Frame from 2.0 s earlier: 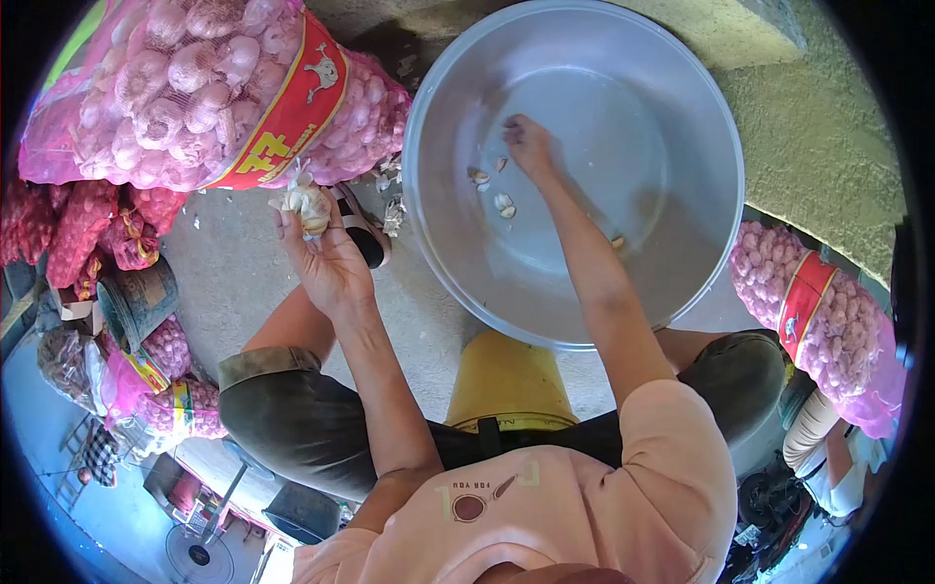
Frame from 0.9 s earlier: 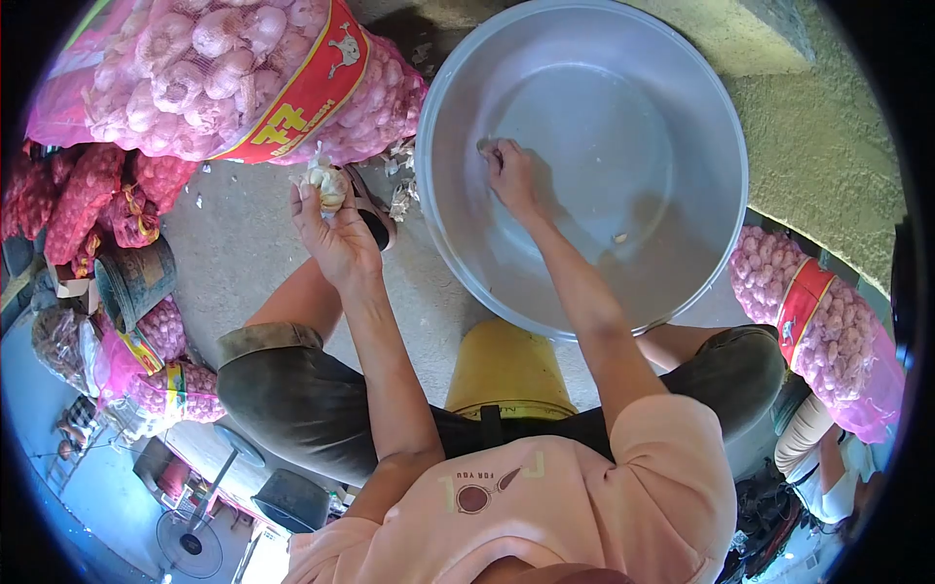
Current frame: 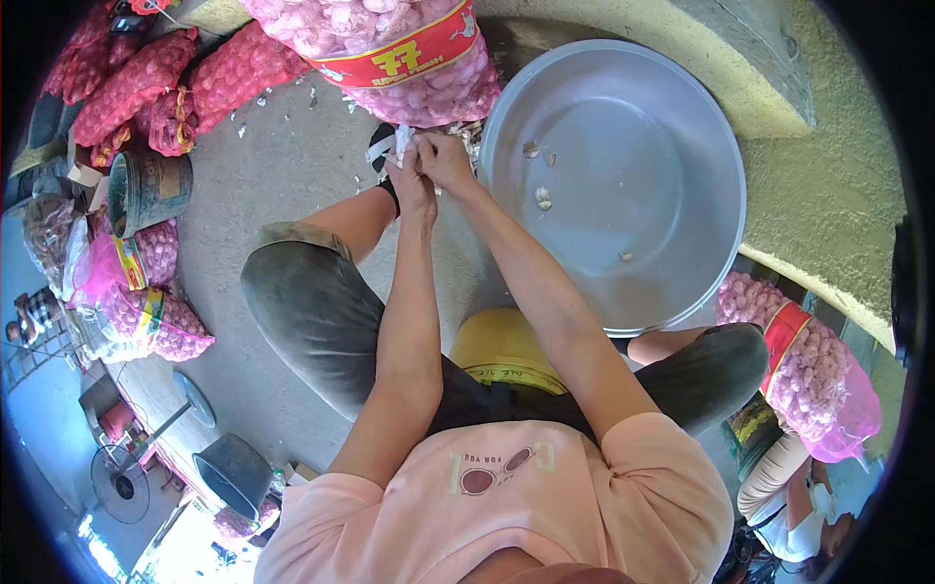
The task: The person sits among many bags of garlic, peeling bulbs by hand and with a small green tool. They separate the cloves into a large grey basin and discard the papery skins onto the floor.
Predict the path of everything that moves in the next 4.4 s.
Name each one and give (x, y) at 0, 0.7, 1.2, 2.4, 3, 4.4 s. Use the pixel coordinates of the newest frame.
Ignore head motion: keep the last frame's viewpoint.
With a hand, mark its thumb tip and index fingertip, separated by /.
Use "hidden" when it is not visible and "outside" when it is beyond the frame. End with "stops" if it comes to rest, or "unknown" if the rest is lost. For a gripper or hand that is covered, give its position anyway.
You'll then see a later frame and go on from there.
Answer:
white garlic bulb: (408, 152) (434, 156) (424, 165) (409, 158) (426, 163) (422, 154)
left hand: (413, 143)/(409, 137) (436, 155)/(437, 148) (438, 160)/(407, 152) (413, 149)/(415, 137) (414, 147)/(425, 139) (411, 142)/(413, 146)
right hand: (416, 137)/(419, 139) (444, 143)/(439, 147) (429, 140)/(423, 156) (441, 136)/(431, 142) (423, 136)/(417, 146) (437, 144)/(442, 144)

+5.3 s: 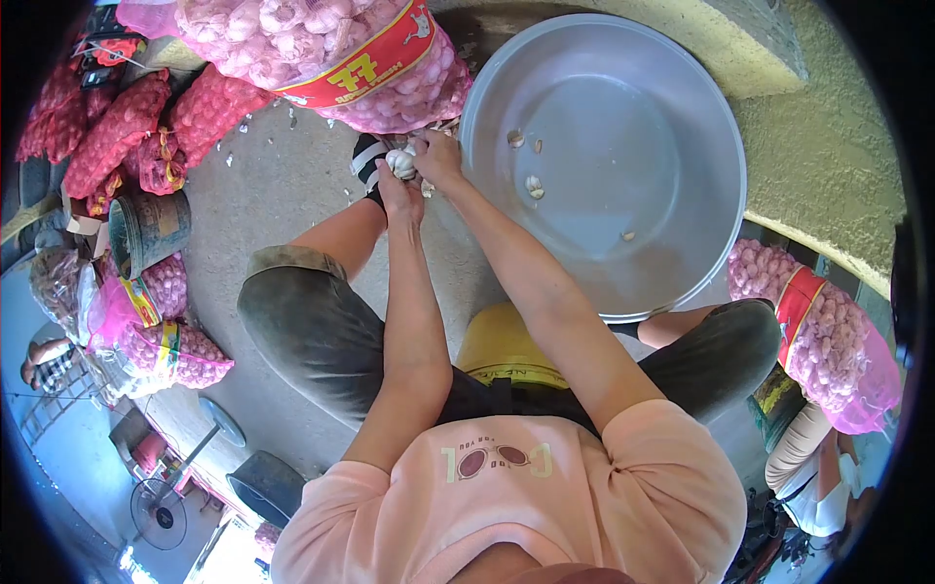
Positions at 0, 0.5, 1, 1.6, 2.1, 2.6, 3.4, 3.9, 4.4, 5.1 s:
white garlic bulb: (400, 164) (397, 167) (401, 163) (391, 164) (408, 166) (398, 162) (407, 173) (403, 164) (398, 165) (511, 181)
left hand: (377, 158)/(399, 146) (373, 159)/(396, 156) (378, 155)/(393, 151) (366, 158)/(392, 153) (389, 146)/(404, 150) (369, 151)/(395, 143) (384, 164)/(405, 158) (388, 162)/(401, 158) (384, 158)/(392, 156) (523, 153)/(519, 160)
right hand: (413, 143)/(416, 140) (418, 142)/(418, 136) (406, 150)/(406, 147) (405, 139)/(416, 143) (410, 140)/(409, 145) (402, 140)/(411, 147) (418, 145)/(415, 146) (402, 166)/(405, 159) (393, 168)/(397, 156) (550, 144)/(542, 136)

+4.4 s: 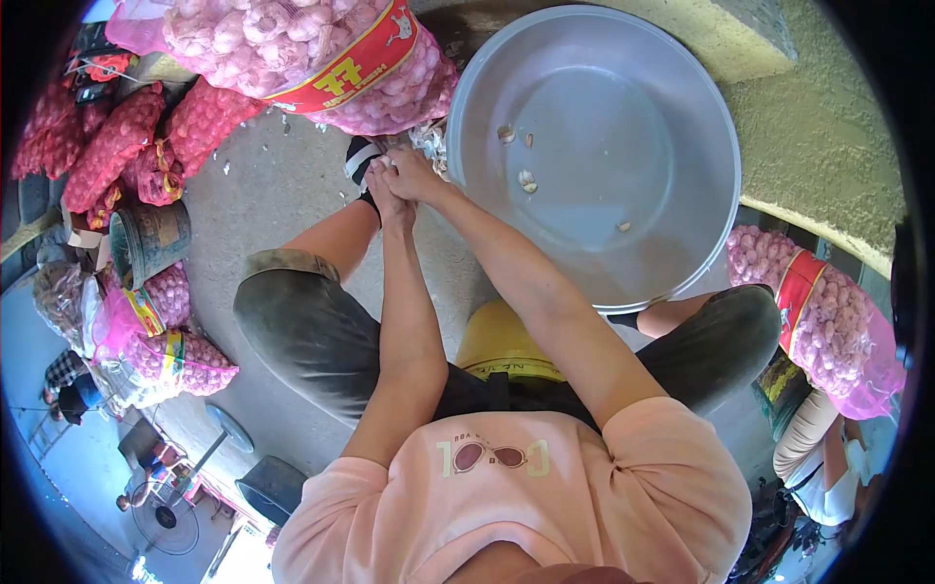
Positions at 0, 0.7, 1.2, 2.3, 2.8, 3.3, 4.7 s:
white garlic bulb: (389, 165) (499, 175) (511, 176) (490, 153) (490, 178) (499, 183) (501, 182)
left hand: (374, 159)/(383, 157) (509, 147)/(507, 154) (511, 152)/(518, 159) (503, 149)/(501, 135) (499, 148)/(504, 153) (509, 157)/(512, 167) (511, 159)/(510, 160)
right hand: (383, 168)/(387, 156) (536, 136)/(528, 129) (530, 152)/(522, 144) (508, 150)/(510, 141) (513, 150)/(511, 139) (518, 165)/(516, 153) (520, 148)/(509, 159)

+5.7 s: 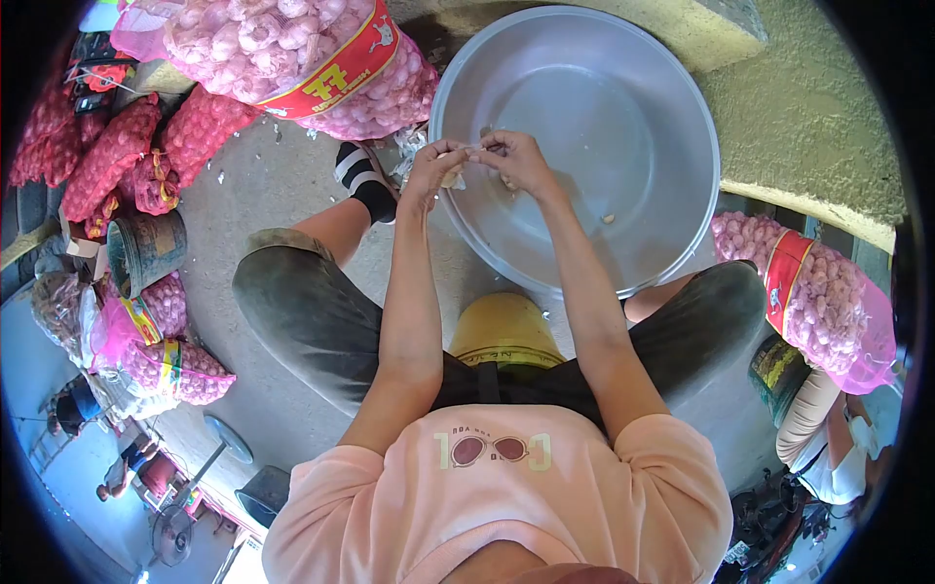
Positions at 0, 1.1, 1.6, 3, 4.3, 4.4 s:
white garlic bulb: (450, 175) (388, 163) (446, 170) (395, 163) (372, 158) (367, 156)
left hand: (467, 151)/(468, 153) (393, 138)/(391, 138) (470, 147)/(468, 138) (381, 139)/(392, 143) (355, 146)/(378, 154) (350, 147)/(377, 150)
right hand: (474, 154)/(479, 150) (516, 144)/(510, 137) (479, 144)/(474, 137) (399, 154)/(400, 151) (389, 129)/(395, 140) (391, 124)/(392, 148)

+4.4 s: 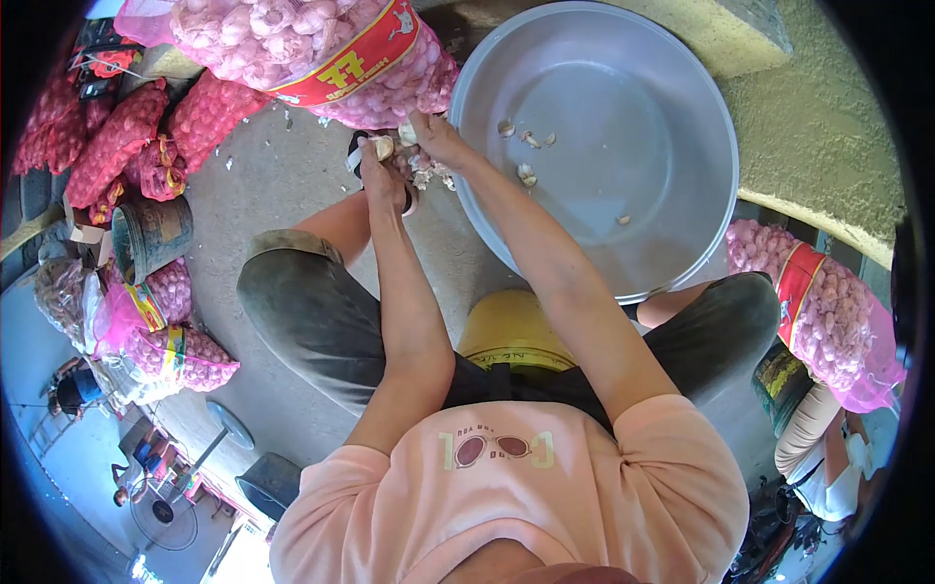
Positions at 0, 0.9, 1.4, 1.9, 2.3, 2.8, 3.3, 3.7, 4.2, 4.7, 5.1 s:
white garlic bulb: (383, 147) (396, 139) (407, 139) (415, 99) (417, 119) (409, 112) (411, 120) (412, 126) (414, 133) (412, 134) (399, 145)
left hand: (365, 138)/(393, 141) (387, 134)/(396, 122) (354, 155)/(361, 143) (418, 129)/(424, 128) (384, 126)/(398, 127) (398, 129)/(411, 131) (409, 134)/(419, 135) (490, 154)/(491, 142) (402, 119)/(405, 114) (400, 123)/(410, 116) (384, 129)/(397, 120)
right hand: (409, 116)/(409, 140) (398, 128)/(394, 134) (405, 120)/(401, 131) (406, 100)/(410, 97) (402, 115)/(404, 107) (406, 111)/(402, 113) (419, 102)/(425, 106) (485, 121)/(514, 128) (414, 115)/(408, 116) (407, 117)/(412, 122) (395, 128)/(409, 129)

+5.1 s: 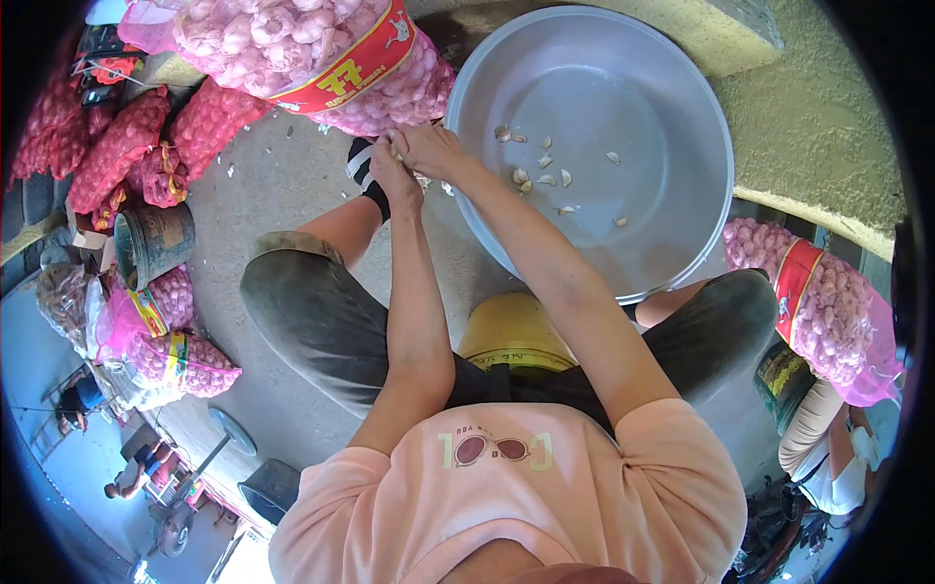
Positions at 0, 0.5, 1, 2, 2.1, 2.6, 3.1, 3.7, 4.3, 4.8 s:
white garlic bulb: (397, 150) (405, 148) (410, 155) (384, 153) (378, 157) (389, 144) (392, 146) (395, 149) (395, 143) (399, 151)
left hand: (382, 135)/(394, 126) (396, 136)/(402, 125) (397, 143)/(396, 128) (365, 142)/(365, 126) (356, 146)/(362, 130) (372, 136)/(380, 122) (385, 131)/(395, 127) (384, 136)/(389, 130) (382, 125)/(389, 122) (390, 128)/(392, 128)
right hand: (393, 133)/(406, 134) (409, 128)/(408, 134) (418, 131)/(411, 141) (402, 135)/(404, 144) (404, 137)/(410, 140) (398, 144)/(388, 129) (396, 144)/(404, 137) (397, 132)/(401, 134) (422, 111)/(422, 120) (411, 128)/(416, 130)

